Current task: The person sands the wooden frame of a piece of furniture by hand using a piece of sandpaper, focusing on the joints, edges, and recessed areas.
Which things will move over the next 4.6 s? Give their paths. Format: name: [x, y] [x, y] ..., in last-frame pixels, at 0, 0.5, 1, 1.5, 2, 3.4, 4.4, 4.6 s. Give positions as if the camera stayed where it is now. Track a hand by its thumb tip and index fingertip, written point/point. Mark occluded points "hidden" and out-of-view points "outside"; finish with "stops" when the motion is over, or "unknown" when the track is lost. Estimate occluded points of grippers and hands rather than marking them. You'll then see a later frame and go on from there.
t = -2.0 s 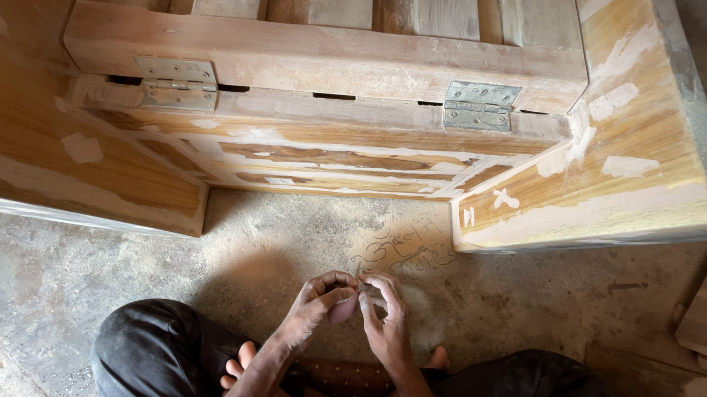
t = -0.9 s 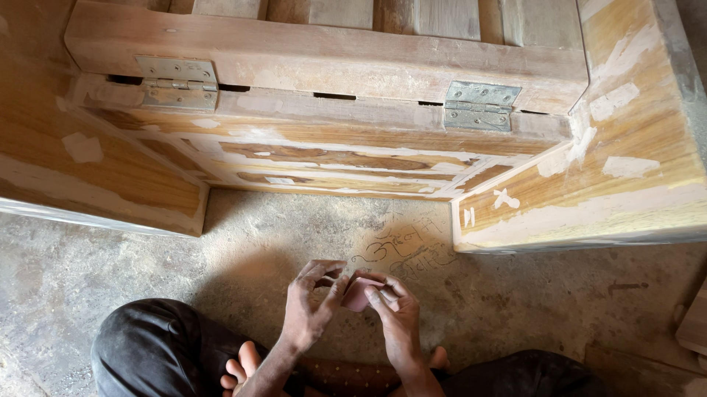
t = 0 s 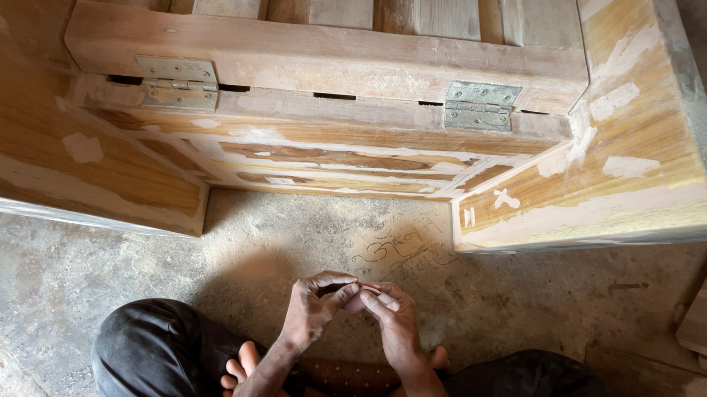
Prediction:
folded maroon sandpaper: [359, 297] [360, 296] [360, 294] [358, 294] [356, 294] [345, 300] stops
left hand: [353, 292]/[356, 283] [352, 290]/[355, 283] [350, 286]/[355, 282] [354, 289]/[360, 283] [352, 289]/[359, 284] [333, 287]/[337, 287] [328, 293]/[338, 290] [329, 294]/[339, 290]
right hand: [366, 295]/[365, 288] [364, 297]/[363, 290] [361, 298]/[364, 295] [359, 300]/[365, 299] [358, 301]/[363, 298] [357, 299]/[355, 294] [355, 302]/[361, 303] [353, 302]/[359, 298]

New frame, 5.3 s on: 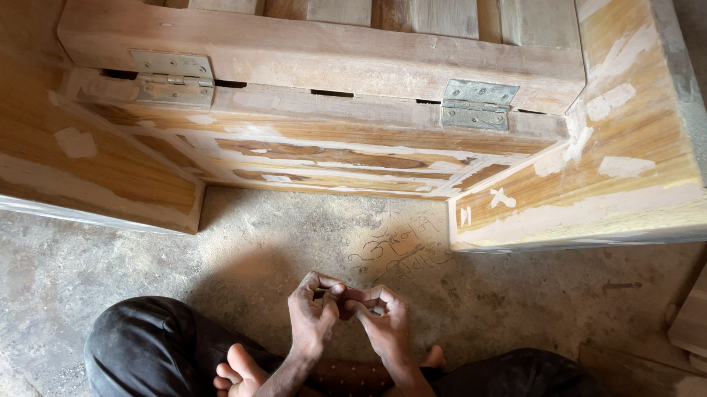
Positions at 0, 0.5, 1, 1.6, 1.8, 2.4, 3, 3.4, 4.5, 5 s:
folded maroon sandpaper: [347, 301] [347, 301] [346, 298] [342, 295] [343, 287] [364, 255] [327, 145] [390, 138] [470, 182] [320, 52]
left hand: [330, 290]/[338, 288] [331, 286]/[338, 286] [329, 285]/[334, 285] [328, 278]/[331, 278] [339, 286]/[336, 270] [334, 282]/[342, 231] [321, 158]/[327, 151] [388, 148]/[391, 129] [372, 141]/[372, 109] [156, 18]/outside
right hand: [349, 305]/[355, 300] [347, 307]/[352, 300] [345, 309]/[347, 302] [340, 317]/[344, 314] [341, 313]/[346, 295] [351, 265]/[349, 250] [440, 169]/[441, 154] [386, 175]/[390, 105] [469, 190]/[490, 166] [333, 62]/[325, 16]

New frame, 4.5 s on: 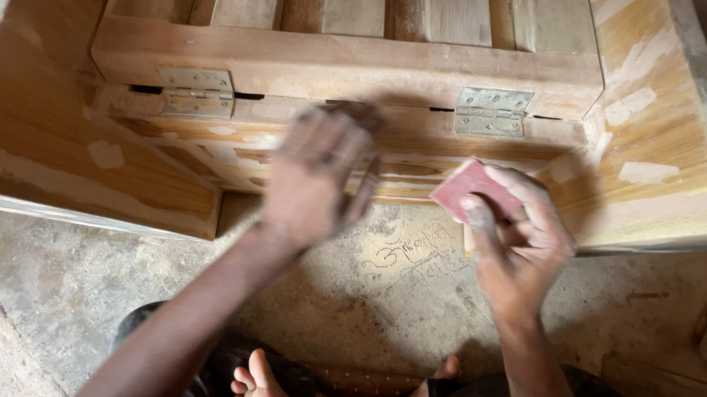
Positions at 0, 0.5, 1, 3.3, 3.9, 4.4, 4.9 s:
folded maroon sandpaper: [473, 192] [322, 68] [288, 70] [309, 87] [304, 83] [306, 72] [283, 73]
left hand: [374, 153]/[373, 122] [168, 42]/[179, 20] [170, 44]/[185, 36] unknown
right hand: [472, 200]/[492, 176] [335, 77]/[326, 35] [287, 95]/[286, 33] [303, 112]/[304, 72] [287, 103]/[292, 48] [287, 98]/[293, 39] [268, 100]/[277, 45]

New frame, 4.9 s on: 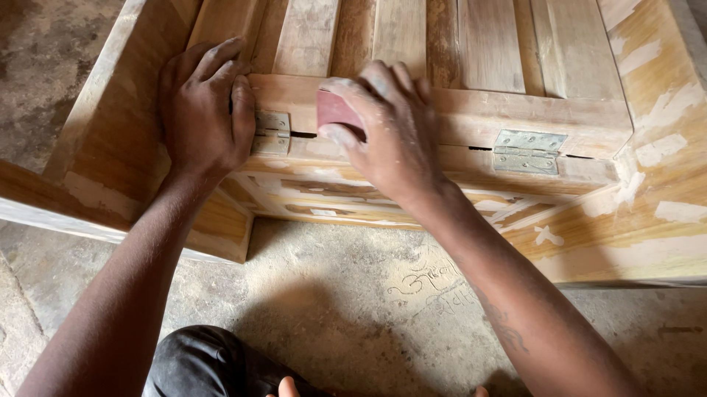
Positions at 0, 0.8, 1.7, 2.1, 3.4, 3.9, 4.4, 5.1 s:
folded maroon sandpaper: [338, 112] [369, 112] [322, 113] [321, 112] [410, 116] [411, 119] [405, 116] [310, 111]
left hand: [237, 87]/[242, 67] [234, 89]/[237, 65] [235, 93]/[244, 72] [236, 95]/[245, 73] [228, 101]/[246, 76] [230, 99]/[242, 78] [229, 100]/[243, 80] [236, 100]/[247, 82]
right hand: [322, 135]/[336, 89] [358, 132]/[370, 88] [311, 124]/[318, 86] [307, 127]/[322, 88] [389, 129]/[408, 98] [395, 133]/[402, 94] [388, 132]/[394, 90] [299, 122]/[321, 91]

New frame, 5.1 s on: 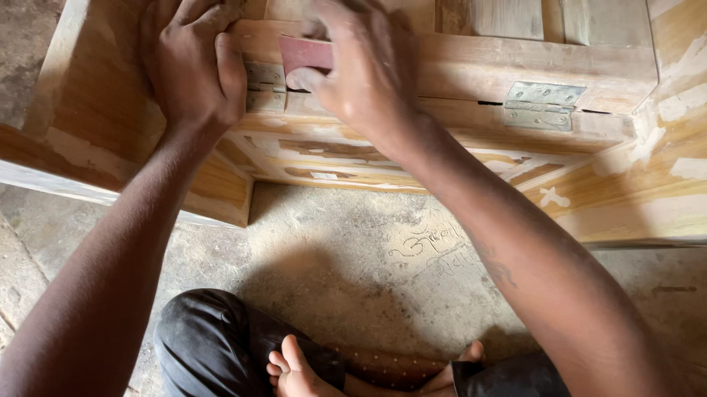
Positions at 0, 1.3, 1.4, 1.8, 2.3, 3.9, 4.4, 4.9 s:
folded maroon sandpaper: [307, 57] [418, 60] [405, 58] [415, 64] [402, 50] [417, 54] [373, 39] [363, 39]
right hand: [296, 71]/[320, 32] [399, 75]/[413, 33] [382, 67]/[396, 28] [393, 75]/[410, 32] [378, 75]/[401, 23] [410, 72]/[397, 20] [377, 65]/[355, 29] unknown

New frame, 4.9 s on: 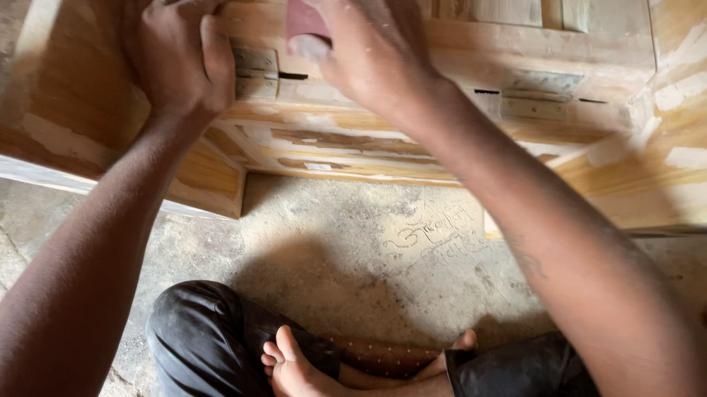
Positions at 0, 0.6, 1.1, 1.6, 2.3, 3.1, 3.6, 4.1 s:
folded maroon sandpaper: [360, 31] [346, 31] [336, 28] [386, 63] [447, 12] [368, 52] [370, 44] [350, 41]

